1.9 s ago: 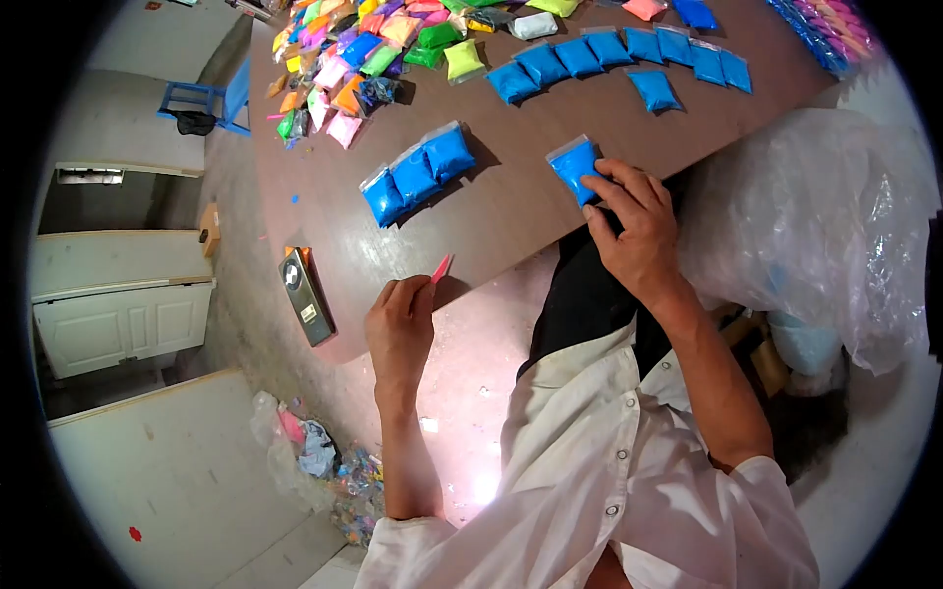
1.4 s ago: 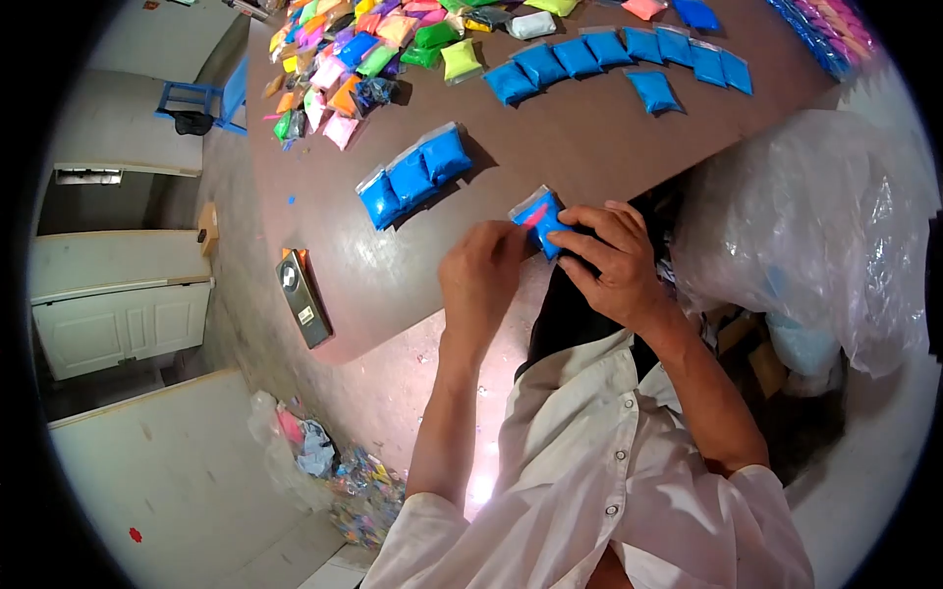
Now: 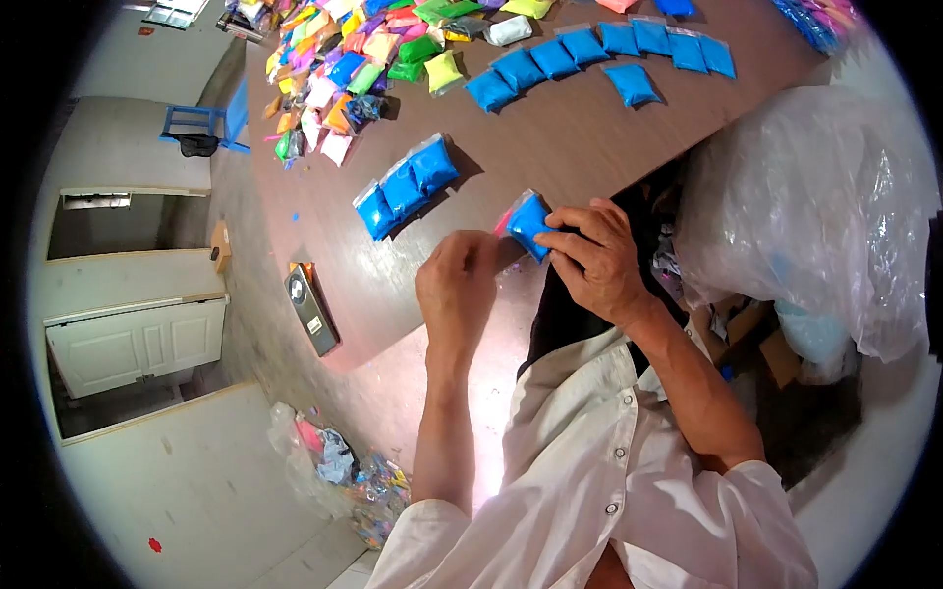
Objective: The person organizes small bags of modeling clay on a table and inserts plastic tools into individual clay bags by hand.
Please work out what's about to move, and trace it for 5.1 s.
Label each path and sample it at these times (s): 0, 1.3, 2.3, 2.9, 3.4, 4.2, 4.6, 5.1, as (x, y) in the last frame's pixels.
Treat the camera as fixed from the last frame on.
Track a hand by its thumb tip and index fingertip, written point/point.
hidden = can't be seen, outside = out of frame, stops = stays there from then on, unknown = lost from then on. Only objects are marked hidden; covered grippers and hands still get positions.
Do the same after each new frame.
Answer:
small bag of blue clay: (530, 225) (530, 224) (567, 206) (574, 208) (569, 205) (564, 215) stops
pink plastic clay tool: (502, 225) (502, 209) (566, 218) (573, 195) (575, 205) (542, 212) (540, 217) (523, 205)
left hand: (491, 240)/(488, 244) (489, 217)/(484, 218) (548, 229)/(544, 228) (550, 200)/(545, 199) (551, 210)/(546, 206) (527, 224)/(523, 226) (528, 231)/(523, 232) (511, 220)/(507, 222)
right hand: (555, 250)/(544, 238) (554, 251)/(546, 241) (586, 223)/(595, 205) (584, 224)/(589, 208) (588, 221)/(594, 202) (587, 229)/(576, 198) stops

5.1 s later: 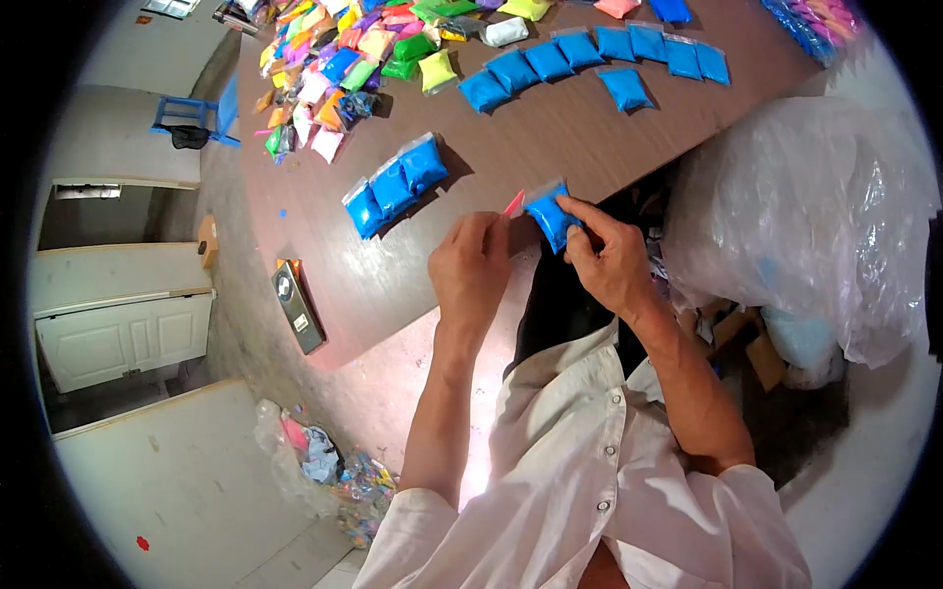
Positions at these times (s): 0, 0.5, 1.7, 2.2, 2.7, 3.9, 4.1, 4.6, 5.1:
small bag of blue clay: (551, 215) (553, 215) (555, 232) (538, 251) (532, 248) (563, 265) (564, 269) (558, 269) (556, 272)
pink plastic clay tool: (513, 206) (524, 188) (482, 244) (506, 252) (504, 261) (522, 279) stops
left hand: (501, 221)/(497, 223) (510, 199)/(505, 198) (469, 257)/(467, 253) (494, 261)/(491, 255) (501, 264)/(496, 262) (506, 291)/(506, 282) (512, 293)/(511, 283) (506, 293)/(505, 284) (504, 291)/(502, 281)
right hand: (574, 231)/(563, 206) (575, 238)/(569, 210) (577, 253)/(574, 218) (560, 258)/(550, 231) (533, 270)/(539, 226) (551, 286)/(553, 230) (550, 290)/(551, 235) (546, 293)/(547, 237) (545, 295)/(542, 240)

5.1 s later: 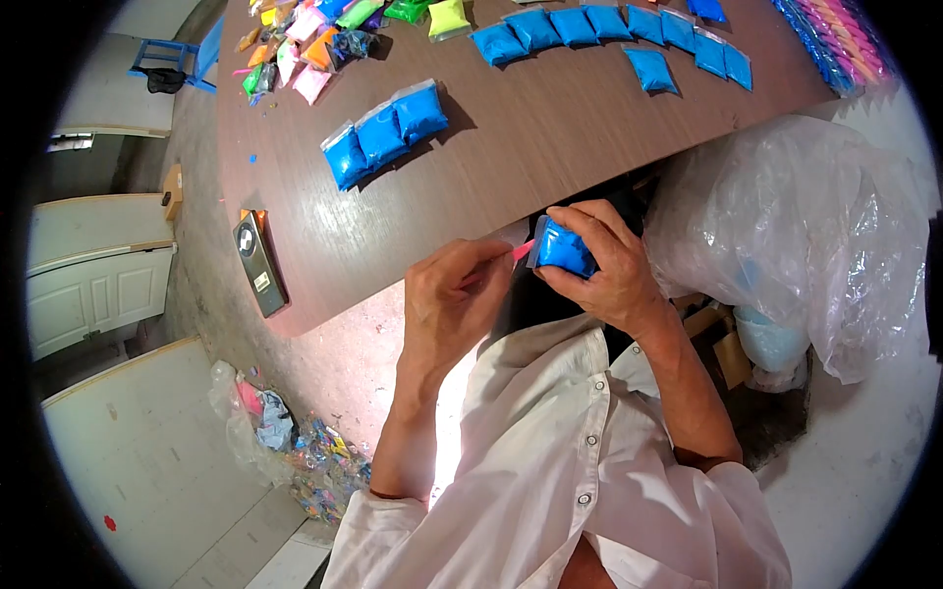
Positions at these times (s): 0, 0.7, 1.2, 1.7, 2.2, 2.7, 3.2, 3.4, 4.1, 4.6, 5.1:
small bag of blue clay: (561, 247) (561, 247) (563, 237) (569, 210) (581, 196) (576, 183) (585, 192) (589, 191) (584, 192) (584, 191) (618, 204)
pink plastic clay tool: (522, 250) (523, 250) (526, 237) (540, 197) (552, 185) (563, 173) (561, 184) (567, 179) (568, 183) (564, 174) (559, 189)
left hand: (504, 261)/(503, 250) (507, 259)/(506, 248) (510, 247)/(511, 237) (526, 202)/(528, 192) (535, 196)/(537, 186) (549, 199)/(551, 189) (542, 194)/(547, 187) (546, 191)/(554, 182) (546, 194)/(553, 185) (552, 185)/(554, 178) (544, 197)/(544, 193)
right hand: (545, 270)/(552, 210) (544, 271)/(550, 212) (548, 261)/(549, 203) (562, 226)/(564, 186) (568, 224)/(571, 200) (572, 215)/(573, 191) (575, 218)/(578, 197) (575, 217)/(578, 196) (576, 214)/(576, 197) (580, 219)/(582, 198) (622, 201)/(617, 188)

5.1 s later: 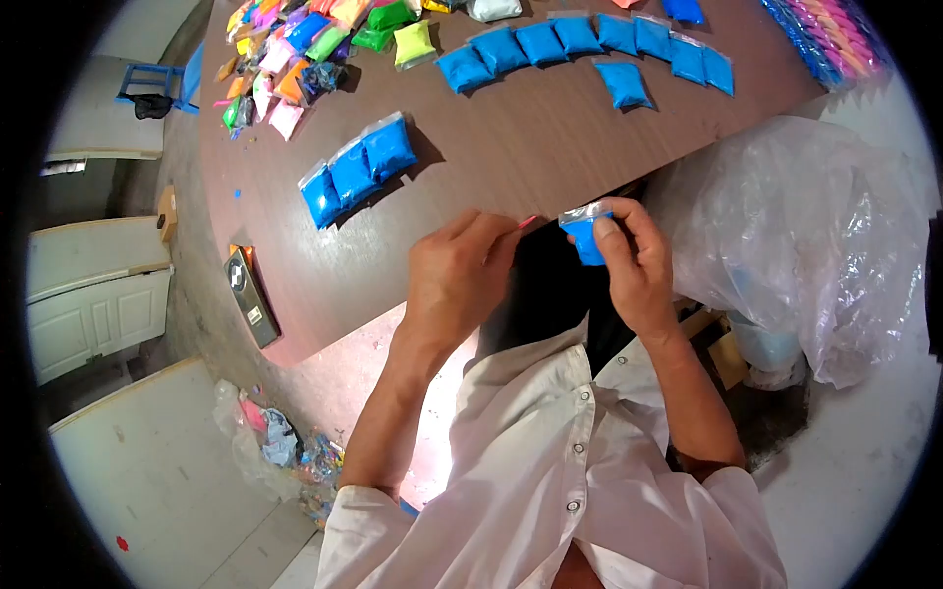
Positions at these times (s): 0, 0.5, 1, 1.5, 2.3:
small bag of blue clay: (588, 234) (589, 246) (624, 240) (662, 252) (616, 267)
pink plastic clay tool: (526, 224) (530, 240) (503, 201) (518, 195) (382, 257)
left hand: (512, 233)/(511, 229) (515, 248)/(513, 244) (502, 210)/(493, 205) (518, 205)/(510, 202) (382, 266)/(375, 266)
right hand: (592, 231)/(587, 217) (606, 220)/(591, 214) (637, 217)/(624, 208) (676, 234)/(670, 225) (629, 242)/(616, 238)

